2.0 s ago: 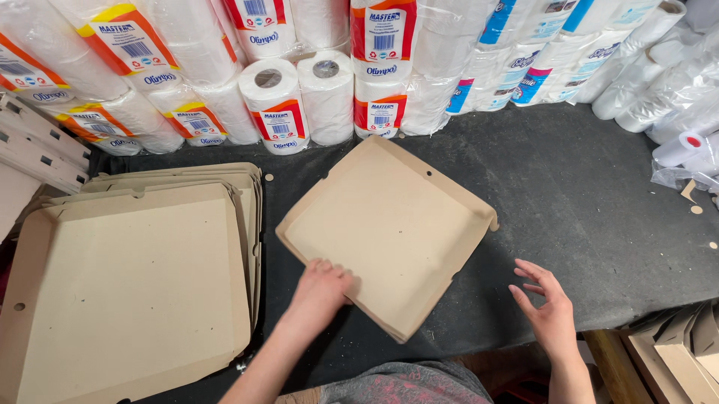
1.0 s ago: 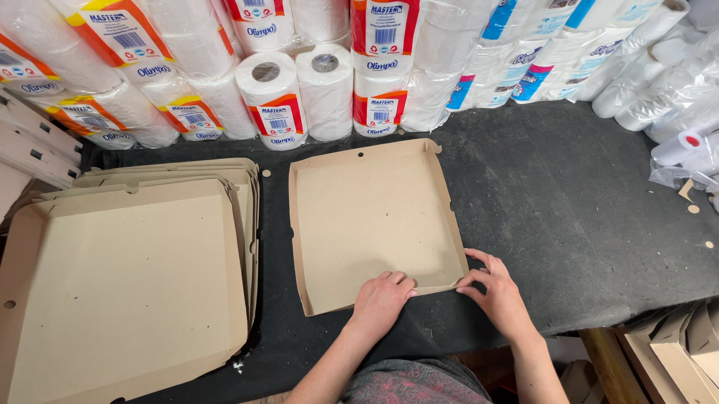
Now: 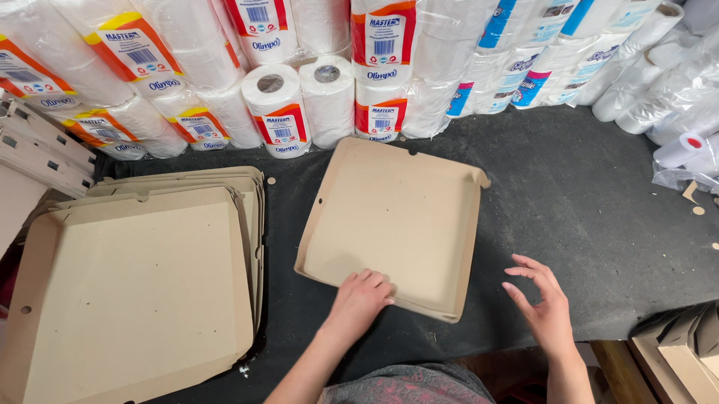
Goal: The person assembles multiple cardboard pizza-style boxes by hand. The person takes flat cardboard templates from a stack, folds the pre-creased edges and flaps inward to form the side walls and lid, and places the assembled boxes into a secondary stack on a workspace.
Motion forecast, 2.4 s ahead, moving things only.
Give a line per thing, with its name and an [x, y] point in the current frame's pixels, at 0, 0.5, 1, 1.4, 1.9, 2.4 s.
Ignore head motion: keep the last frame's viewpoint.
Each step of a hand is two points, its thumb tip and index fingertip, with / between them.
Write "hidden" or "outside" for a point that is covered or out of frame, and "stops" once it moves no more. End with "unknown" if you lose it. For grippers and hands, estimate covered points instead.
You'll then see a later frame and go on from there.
left hand: [392, 303]/[387, 296] [420, 294]/[409, 293] [362, 263]/[369, 260] [348, 299]/[352, 283] [432, 307]/[423, 305] [432, 305]/[428, 306]
right hand: [506, 287]/[506, 275] [469, 289]/[471, 287] [497, 295]/[497, 291] [518, 282]/[509, 261] [470, 316]/[473, 310] [467, 309]/[472, 309]

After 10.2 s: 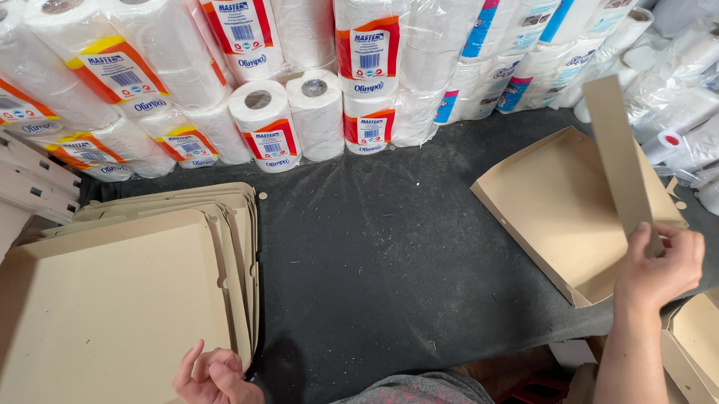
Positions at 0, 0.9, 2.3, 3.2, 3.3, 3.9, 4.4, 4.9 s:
brown cardboard box tray: [624, 166] [404, 258] [369, 226] [379, 227] [379, 228] [375, 238] [374, 231] [378, 229]
left hand: [209, 362]/[200, 347] [295, 322]/[329, 296] [424, 296]/[424, 294] [363, 271]/[373, 257] [309, 257]/[324, 245] [396, 310]/[391, 311] [423, 290]/[416, 293] [392, 284]/[392, 277]
right hand: [649, 230]/[651, 234] [457, 343]/[455, 331] [454, 282]/[449, 262] [473, 293]/[468, 288] [479, 295]/[467, 288] [463, 295]/[464, 265] [455, 295]/[452, 291] [476, 300]/[474, 297]

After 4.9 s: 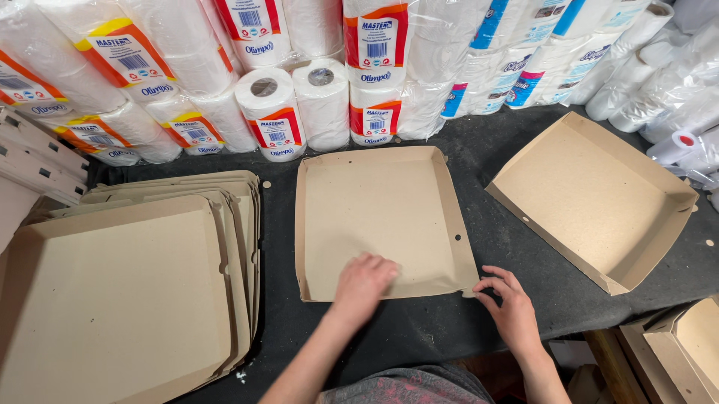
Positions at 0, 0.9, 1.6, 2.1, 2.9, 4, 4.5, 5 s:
brown cardboard box tray: [382, 222] [378, 227] [378, 225] [383, 225] [381, 233] [379, 238] [364, 207] [138, 298]
left hand: [393, 278]/[394, 270] [417, 298]/[406, 297] [426, 289]/[417, 289] [312, 251]/[322, 234] [419, 307]/[405, 304] [377, 326]/[381, 340] [326, 316]/[330, 330] [162, 393]/[167, 391]
right hand: [477, 297]/[475, 294] [453, 293]/[463, 255] [457, 287]/[457, 285] [482, 297]/[479, 289] [461, 298]/[460, 282] [465, 282]/[457, 277] [443, 297]/[439, 298] [436, 284]/[419, 271]

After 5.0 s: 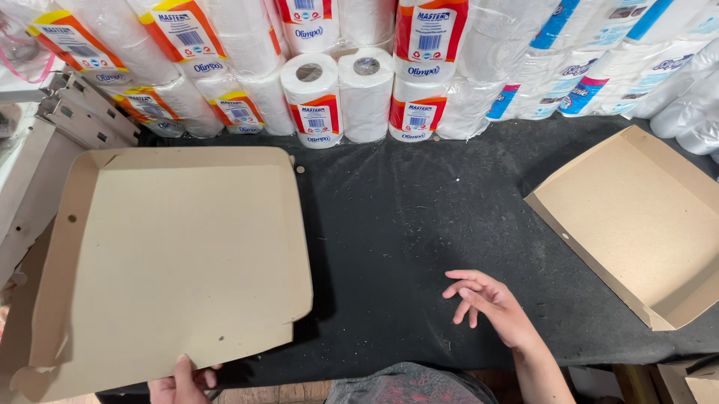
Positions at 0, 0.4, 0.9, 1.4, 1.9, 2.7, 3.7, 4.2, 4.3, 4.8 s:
brown cardboard box tray: [638, 224] [638, 224] [632, 219] [465, 257] [430, 234] [429, 218] [415, 238] [421, 219] stops
left hand: [187, 355]/[191, 354] [145, 355]/[152, 348] [203, 342]/[213, 339] [372, 271]/[397, 256] [414, 296]/[408, 299] [425, 284]/[428, 290] [424, 321]/[417, 314] [452, 288]/[451, 292] [453, 289]/[450, 293] [445, 290]/[445, 292]
right hand: [462, 290]/[446, 275] [545, 267]/[547, 249] [571, 248]/[569, 246] [494, 336]/[487, 335] [515, 279]/[516, 267] [508, 296]/[510, 293] [519, 301]/[516, 286] [489, 304]/[493, 295] [488, 302]/[492, 295] [506, 304]/[513, 305]

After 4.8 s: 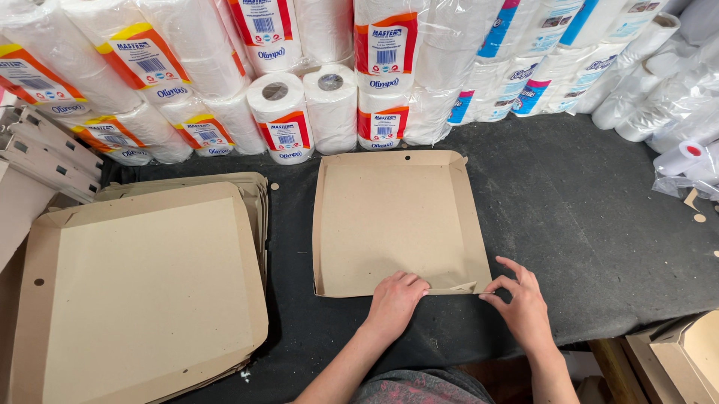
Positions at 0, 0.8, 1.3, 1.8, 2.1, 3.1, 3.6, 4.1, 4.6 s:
brown cardboard box tray: [399, 223] [406, 247] [413, 229] [408, 223] [409, 223] [413, 224] [397, 241] stops
left hand: [424, 291]/[425, 293] [367, 310]/[370, 311] [427, 293]/[428, 302] [433, 283]/[432, 290] [431, 285]/[431, 293] [349, 249]/[365, 235] [373, 312]/[376, 304] [442, 310]/[431, 307] [444, 303]/[432, 306]
right hand: [482, 297]/[489, 297] [517, 297]/[515, 278] [494, 303]/[498, 297] [472, 298]/[481, 289] [484, 298]/[487, 297] [516, 304]/[507, 299] [521, 294]/[517, 280] [476, 311]/[478, 305] [477, 306]/[476, 306]

